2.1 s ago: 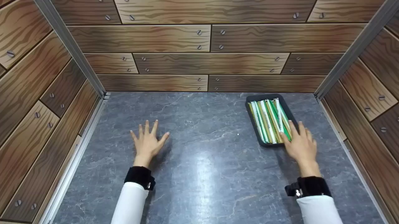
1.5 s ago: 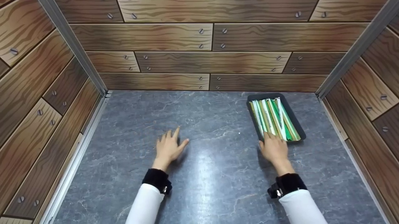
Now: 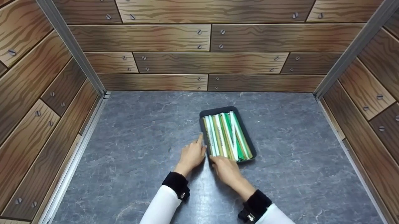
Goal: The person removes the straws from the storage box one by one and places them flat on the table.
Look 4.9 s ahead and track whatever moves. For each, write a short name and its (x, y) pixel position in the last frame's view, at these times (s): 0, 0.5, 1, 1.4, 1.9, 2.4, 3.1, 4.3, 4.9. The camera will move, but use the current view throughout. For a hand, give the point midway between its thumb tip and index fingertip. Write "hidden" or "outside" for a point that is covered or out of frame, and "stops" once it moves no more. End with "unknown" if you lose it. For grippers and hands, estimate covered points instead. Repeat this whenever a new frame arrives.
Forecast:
black plastic tray of straws: (227, 136) (219, 142) (213, 147) stops
green wrapped straw: hidden hidden hidden hidden hidden hidden (221, 142) (266, 141) (281, 142)
left hand: (209, 141) (203, 142) (196, 143) stops
right hand: (217, 162) (218, 163) (224, 160) (223, 157) (223, 158) (223, 158) (226, 152) (271, 148) (288, 151)

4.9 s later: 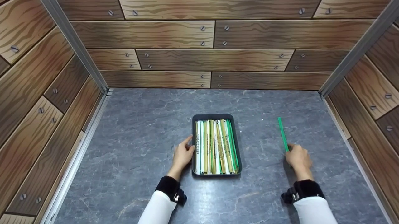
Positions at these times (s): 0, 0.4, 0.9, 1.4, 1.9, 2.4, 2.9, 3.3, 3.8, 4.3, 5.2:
tan wrapped straw: hidden hidden hidden hidden hidden hidden hidden (221, 146) (229, 139) (268, 136) (280, 143)
right hand: (292, 150) (280, 143) (237, 148) (226, 156) (224, 158) (225, 158) (226, 155) (228, 154) (240, 147) (274, 144) (284, 151)

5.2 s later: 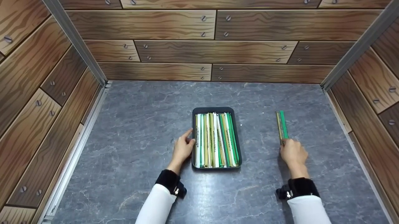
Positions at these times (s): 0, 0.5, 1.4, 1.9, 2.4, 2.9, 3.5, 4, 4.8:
tan wrapped straw: hidden hidden hidden (224, 140) (238, 139) (267, 136) (293, 136) (289, 138) (289, 138)
right hand: (285, 145) (242, 139) (226, 145) (227, 147) (242, 145) (274, 141) (299, 142) (294, 143) (235, 143)

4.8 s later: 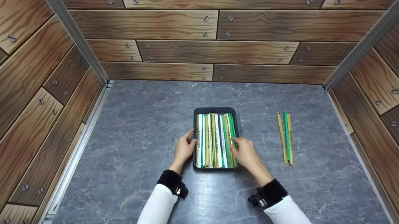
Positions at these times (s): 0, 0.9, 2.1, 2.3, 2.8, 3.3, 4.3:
green wrapped straw: hidden hidden (265, 135) (277, 137) (278, 138) (281, 138) (282, 138)
right hand: (236, 144) (233, 150) (271, 140) (281, 142) (282, 145) (284, 144) (221, 149)

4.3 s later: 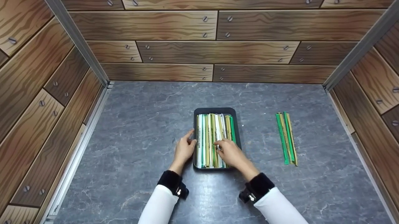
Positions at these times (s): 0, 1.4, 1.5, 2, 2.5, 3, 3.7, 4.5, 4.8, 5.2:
white wrapped straw: hidden (222, 137) (221, 137) (233, 132) (255, 134) (275, 137) stops
right hand: (221, 149) (226, 148) (227, 148) (236, 143) (262, 145) (281, 149) (277, 144) (217, 154) stops

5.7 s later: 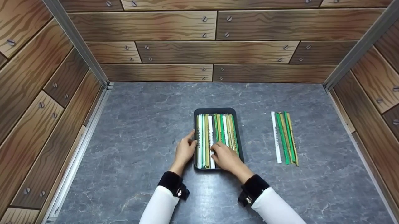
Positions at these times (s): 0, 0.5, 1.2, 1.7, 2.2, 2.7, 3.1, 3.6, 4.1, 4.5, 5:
white wrapped straw: (211, 141) (213, 141) (214, 140) (225, 134) (260, 130) (286, 135) stops
right hand: (217, 154) (218, 156) (222, 149) (235, 144) (266, 142) (290, 145) (292, 144) (286, 139) (252, 141) (232, 149) (228, 151)

